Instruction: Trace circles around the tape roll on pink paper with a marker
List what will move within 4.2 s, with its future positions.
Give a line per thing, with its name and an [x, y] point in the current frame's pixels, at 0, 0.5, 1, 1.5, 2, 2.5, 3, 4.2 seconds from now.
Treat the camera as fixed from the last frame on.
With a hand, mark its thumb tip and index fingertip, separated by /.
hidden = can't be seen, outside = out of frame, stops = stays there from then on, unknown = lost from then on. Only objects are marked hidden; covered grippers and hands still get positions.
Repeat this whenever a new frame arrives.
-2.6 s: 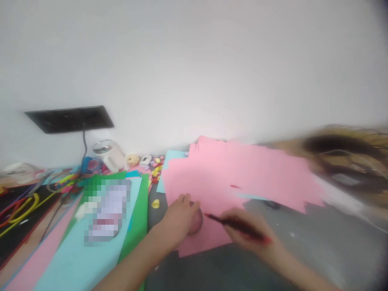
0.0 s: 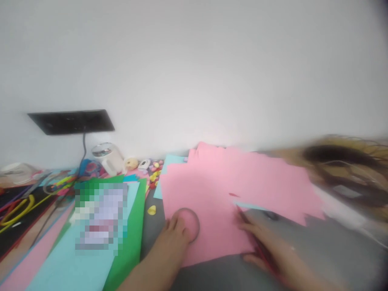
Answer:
red and black marker: [258, 242] [249, 237] [249, 236] [249, 235] [256, 210] [225, 185] [215, 184] [258, 217]
thin tape roll: [186, 226] [203, 225] [214, 221] [216, 222] stops
left hand: [181, 240]/[186, 234] [195, 241]/[204, 231] [211, 238]/[214, 231] [214, 234]/[218, 228] [218, 235]/[222, 217] [222, 233]/[225, 215] [220, 232]/[222, 215] [215, 235]/[224, 219]
right hand: [247, 253]/[241, 228] [240, 247]/[232, 226] [239, 247]/[231, 225] [239, 246]/[230, 226] [241, 204]/[230, 196] [216, 187]/[214, 194] [211, 191]/[209, 196] [241, 213]/[240, 216]

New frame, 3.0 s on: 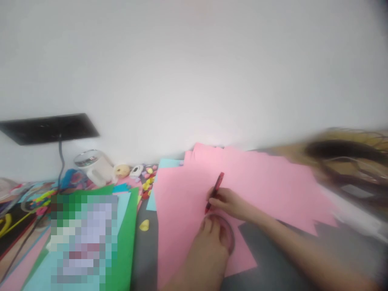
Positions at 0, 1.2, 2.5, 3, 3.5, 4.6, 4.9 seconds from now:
red and black marker: [214, 192] [265, 230] outside outside outside outside outside
left hand: [222, 245]/[223, 225] [217, 252]/[226, 231] [224, 251]/[226, 231] [217, 243]/[224, 236] [219, 246]/[224, 238] [219, 255]/[223, 237] [217, 251]/[224, 237]
right hand: [211, 201]/[208, 206] [246, 227]/[244, 228] [249, 287]/[241, 285] outside outside/[245, 277] [229, 283]/[217, 275] outside

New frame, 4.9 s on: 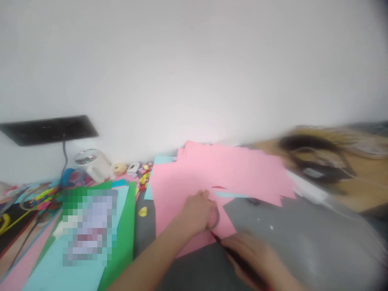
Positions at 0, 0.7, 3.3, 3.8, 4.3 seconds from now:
red and black marker: [238, 260] [188, 169] hidden [215, 248] [212, 250]
thin tape roll: [209, 215] [206, 215] [164, 204] [161, 205] [162, 207]
left hand: [205, 226]/[211, 215] [209, 226]/[212, 216] [159, 219]/[162, 221] [157, 220]/[160, 220] [158, 224]/[160, 225]
right hand: [236, 252]/[222, 248] [185, 175]/[185, 174] unknown

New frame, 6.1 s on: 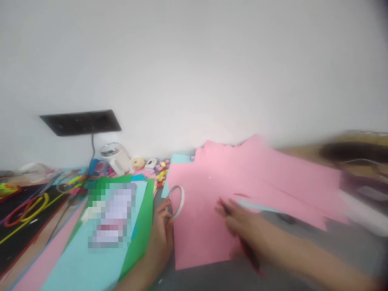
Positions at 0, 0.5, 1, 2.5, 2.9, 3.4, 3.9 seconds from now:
red and black marker: hidden [235, 264] [244, 253] [213, 207] [225, 188] [228, 185] [218, 197]
thin tape roll: [175, 202] [180, 205] [190, 211] [185, 207] [184, 208] [193, 198] [191, 193]
pink paper sheet: hidden [213, 242] [218, 244] [215, 237] [215, 236] [220, 228] [217, 223]
left hand: [169, 218]/[172, 219] [173, 220]/[178, 218] [179, 227]/[191, 218] [177, 229]/[188, 216] [176, 231]/[187, 217] [189, 217]/[197, 207] [188, 212]/[193, 202]

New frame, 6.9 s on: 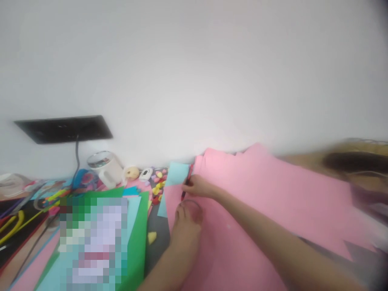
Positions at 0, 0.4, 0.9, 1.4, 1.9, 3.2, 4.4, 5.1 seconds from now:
red and black marker: [187, 183] [206, 185] [220, 195] [220, 201] [227, 236] [234, 232] [199, 266] [164, 198]
right hand: [185, 189]/[191, 193] [200, 190]/[203, 199] [211, 193]/[210, 201] [211, 201]/[209, 205] [218, 236]/[213, 237] [222, 231]/[218, 233] [193, 263]/[186, 263] [165, 207]/[167, 199]

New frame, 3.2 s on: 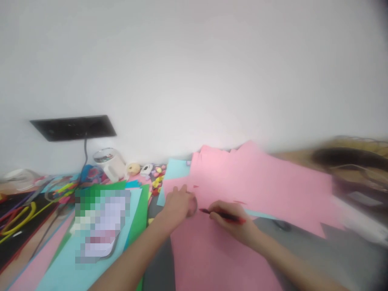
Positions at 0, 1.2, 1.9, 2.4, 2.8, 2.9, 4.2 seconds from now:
red and black marker: [222, 216] [191, 243] [162, 188] [160, 201] [157, 199] [160, 194] [252, 208]
right hand: [213, 215]/[209, 217] [187, 241]/[181, 241] [163, 195]/[165, 189] [165, 209]/[163, 205] [164, 205]/[161, 203] [164, 199]/[161, 197] [232, 200]/[228, 210]

